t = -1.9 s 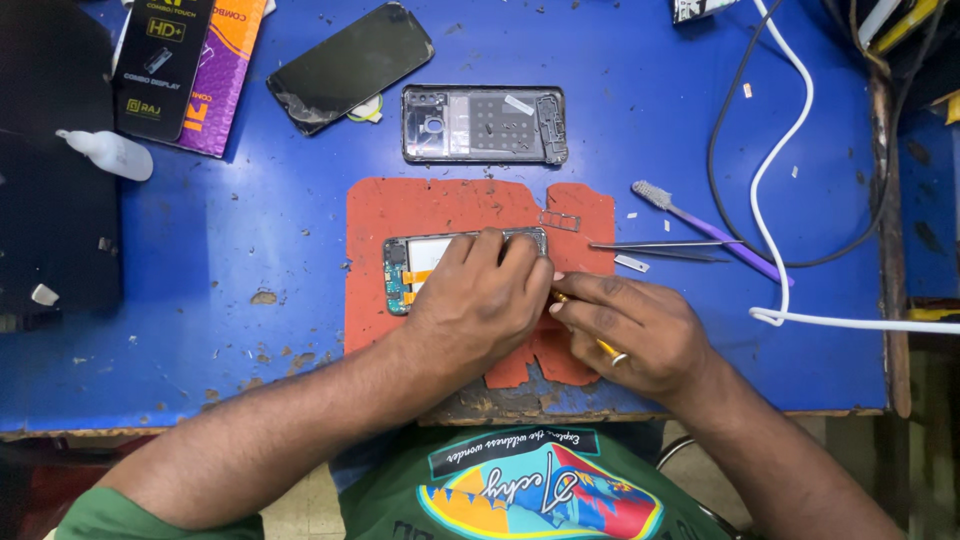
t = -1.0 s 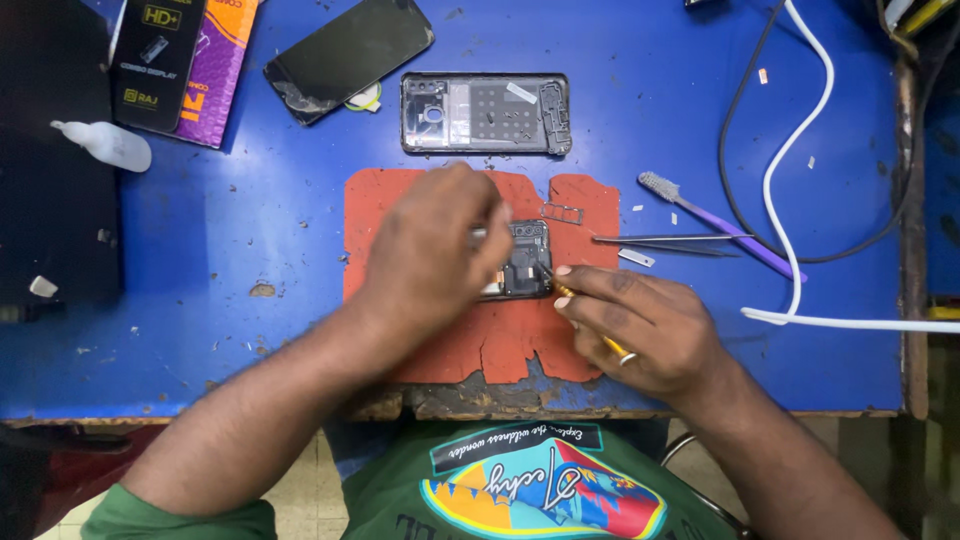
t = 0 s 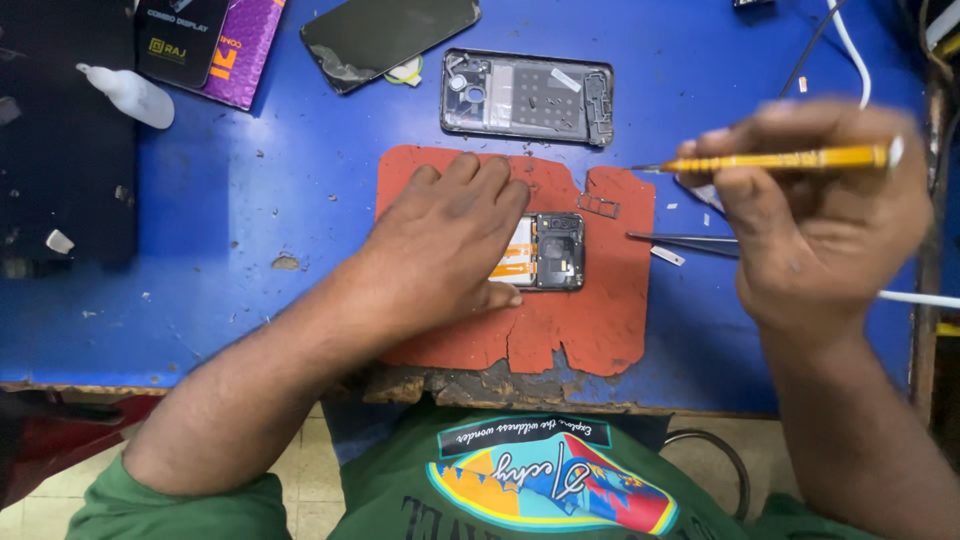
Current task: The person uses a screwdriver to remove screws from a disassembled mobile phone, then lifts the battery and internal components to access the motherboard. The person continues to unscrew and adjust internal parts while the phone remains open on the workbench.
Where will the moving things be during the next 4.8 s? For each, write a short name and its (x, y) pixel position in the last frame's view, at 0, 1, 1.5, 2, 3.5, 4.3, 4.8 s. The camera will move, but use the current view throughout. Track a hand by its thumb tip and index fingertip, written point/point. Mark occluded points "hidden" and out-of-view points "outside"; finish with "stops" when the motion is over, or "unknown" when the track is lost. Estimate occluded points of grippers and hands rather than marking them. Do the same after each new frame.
yellow precision screwdriver: (773, 159) (578, 205) (563, 215) (552, 225) (559, 208) (559, 246) (549, 276)
left hand: (504, 303)/(509, 208) (501, 297)/(514, 206) (529, 272)/(525, 211) (520, 232)/(534, 204) (528, 231)/(538, 209) (524, 215)/(520, 207) (527, 202)/(520, 195)
right hand: (723, 166)/(775, 133) (572, 213)/(585, 163) (588, 218)/(539, 195) (564, 214)/(535, 182) (567, 210)/(541, 172) (570, 233)/(553, 195) (564, 270)/(544, 253)

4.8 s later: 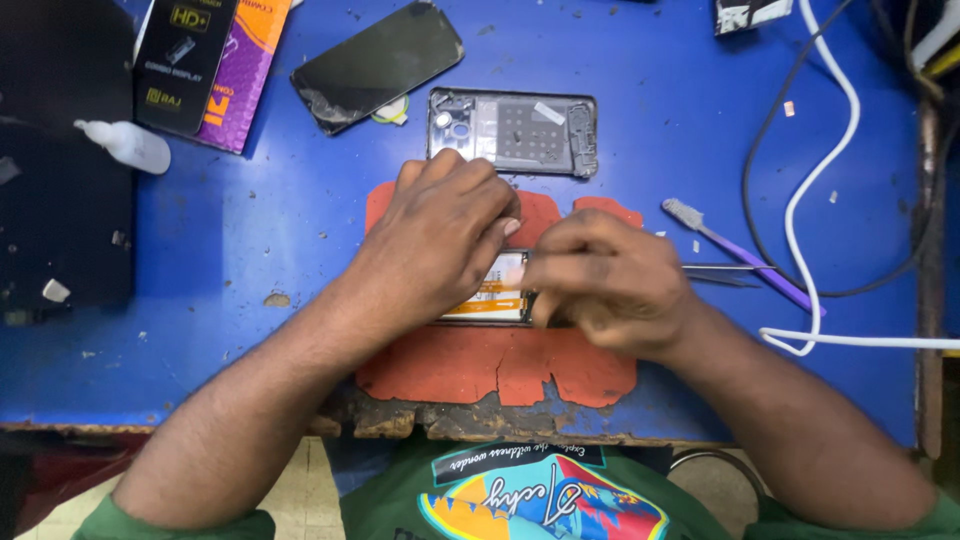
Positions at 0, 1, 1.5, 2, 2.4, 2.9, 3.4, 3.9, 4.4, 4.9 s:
yellow precision screwdriver: (533, 297) hidden hidden hidden hidden hidden hidden (545, 275) (538, 287) (529, 304)
left hand: (510, 227)/(503, 219) (515, 238)/(502, 233) (498, 248)/(505, 237) (501, 243)/(513, 234) (508, 256)/(511, 242) (504, 254)/(509, 243) (505, 261)/(511, 247) (505, 279)/(517, 259) (511, 279)/(517, 263) (497, 277)/(515, 259)
right hand: (549, 291)/(526, 275) (564, 289)/(505, 285) (562, 289)/(501, 291) (570, 289)/(501, 289) (555, 291)/(501, 286) (562, 289)/(499, 285) (559, 284)/(506, 277) (583, 271)/(530, 238) (559, 280)/(520, 245) (554, 293)/(507, 273)

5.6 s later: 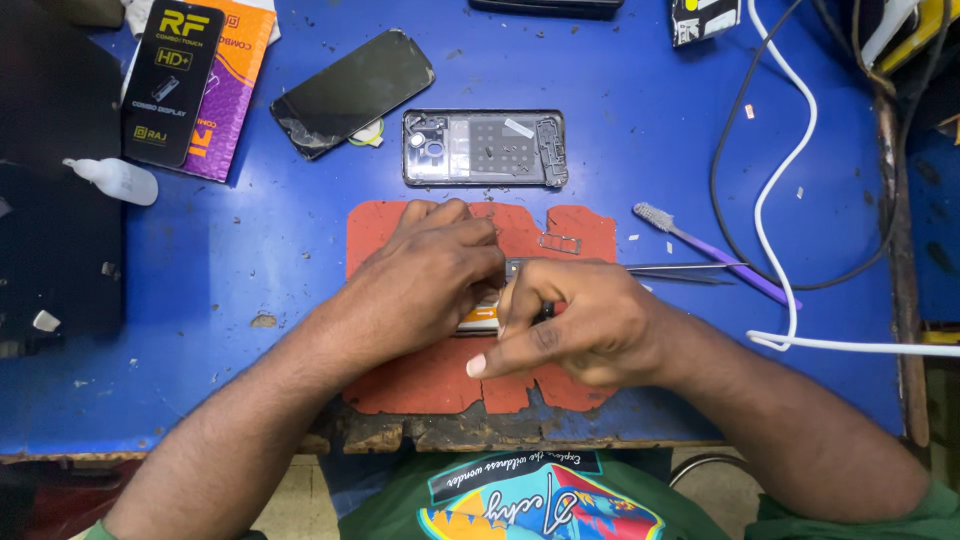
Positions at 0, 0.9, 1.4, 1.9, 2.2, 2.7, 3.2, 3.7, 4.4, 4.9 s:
right hand: (526, 349)/(481, 369) (534, 341)/(475, 353) (543, 332)/(480, 344) (515, 366)/(465, 377) (535, 355)/(474, 358) (545, 354)/(474, 351) (554, 350)/(475, 347) (538, 349)/(470, 359) (537, 345)/(471, 351) (542, 344)/(475, 347)

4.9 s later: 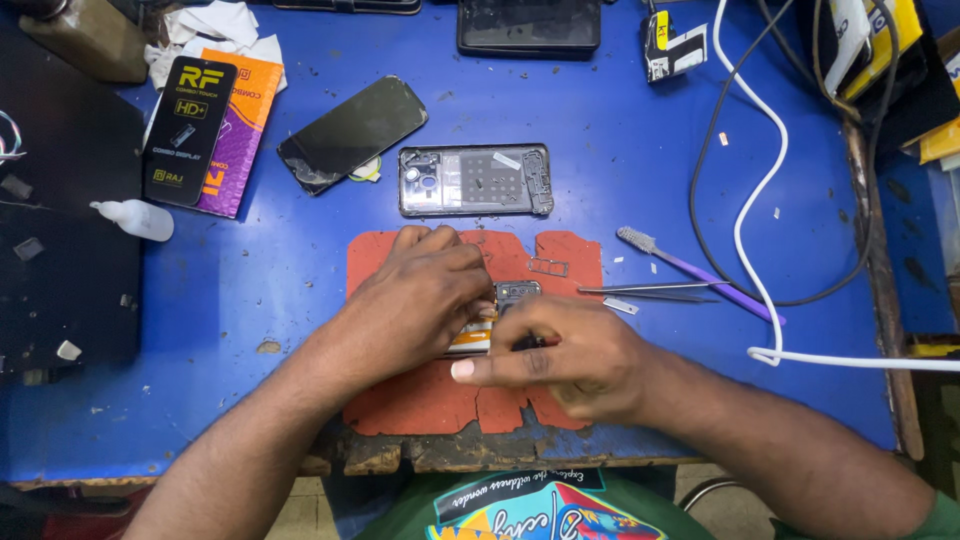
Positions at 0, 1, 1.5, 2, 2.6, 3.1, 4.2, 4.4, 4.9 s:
left hand: (476, 312)/(483, 299) (478, 315)/(482, 300) (479, 316)/(481, 302) (473, 314)/(482, 300) (482, 324)/(480, 313) (488, 329)/(495, 313) (461, 288)/(467, 281) (468, 295)/(469, 287) (475, 304)/(470, 290)
right hand: (531, 363)/(463, 365) (522, 357)/(466, 349) (521, 362)/(464, 358) (526, 363)/(466, 363) (550, 335)/(493, 326) (535, 313)/(519, 285) (523, 336)/(482, 330) (524, 328)/(481, 319) (541, 321)/(494, 308)

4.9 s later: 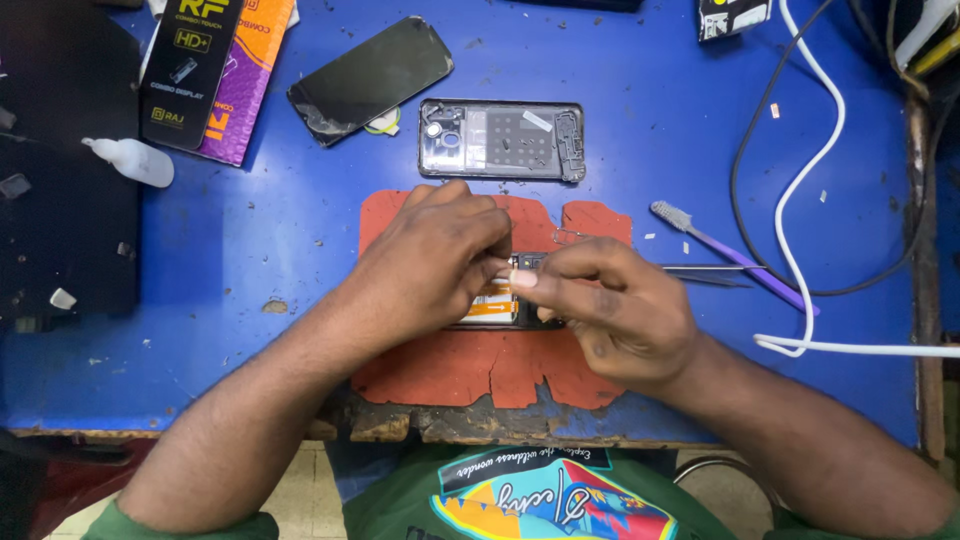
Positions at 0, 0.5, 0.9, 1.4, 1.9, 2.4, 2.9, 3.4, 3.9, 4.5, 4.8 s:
yellow precision screwdriver: hidden (543, 284) (569, 274) hidden hidden hidden hidden hidden hidden hidden hidden
left hand: (496, 276)/(492, 260) (513, 301)/(514, 285) (483, 275)/(501, 266) (490, 258)/(488, 258) (487, 263)/(488, 259) (474, 267)/(492, 260) (476, 267)/(489, 264) (482, 271)/(494, 263) (497, 286)/(506, 272) stops
right hand: (566, 297)/(523, 281) (558, 285)/(561, 252) (576, 262)/(561, 222) (608, 281)/(550, 266) (595, 287)/(553, 277) (606, 295)/(550, 285) (590, 289)/(543, 286) (594, 291)/(540, 278) (585, 294)/(534, 280) (584, 292)/(533, 280) (592, 293)/(534, 283)

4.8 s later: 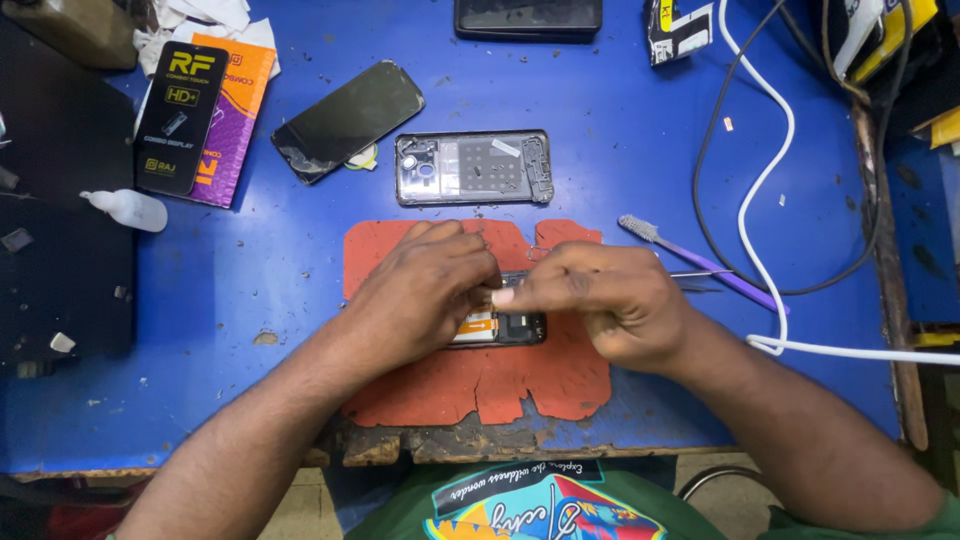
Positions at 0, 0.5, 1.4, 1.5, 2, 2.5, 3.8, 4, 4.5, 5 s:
yellow precision screwdriver: hidden hidden hidden (530, 291) (524, 293) (554, 259) (542, 265) (537, 268) (534, 271) hidden
left hand: (480, 301)/(485, 287) (488, 302)/(493, 290) (490, 304)/(490, 289) (490, 305)/(493, 284) (502, 311)/(491, 293) (484, 285)/(481, 280) (465, 190)/(470, 185) (463, 189)/(473, 181) (461, 226)/(482, 217) (513, 320)/(513, 267)
right hand: (566, 304)/(505, 297) (564, 299)/(508, 287) (564, 296)/(497, 280) (560, 299)/(500, 266) (543, 291)/(524, 259) (556, 260)/(543, 210) (541, 249)/(532, 241) (545, 257)/(529, 252) (554, 255)/(520, 257) (541, 265)/(519, 255)

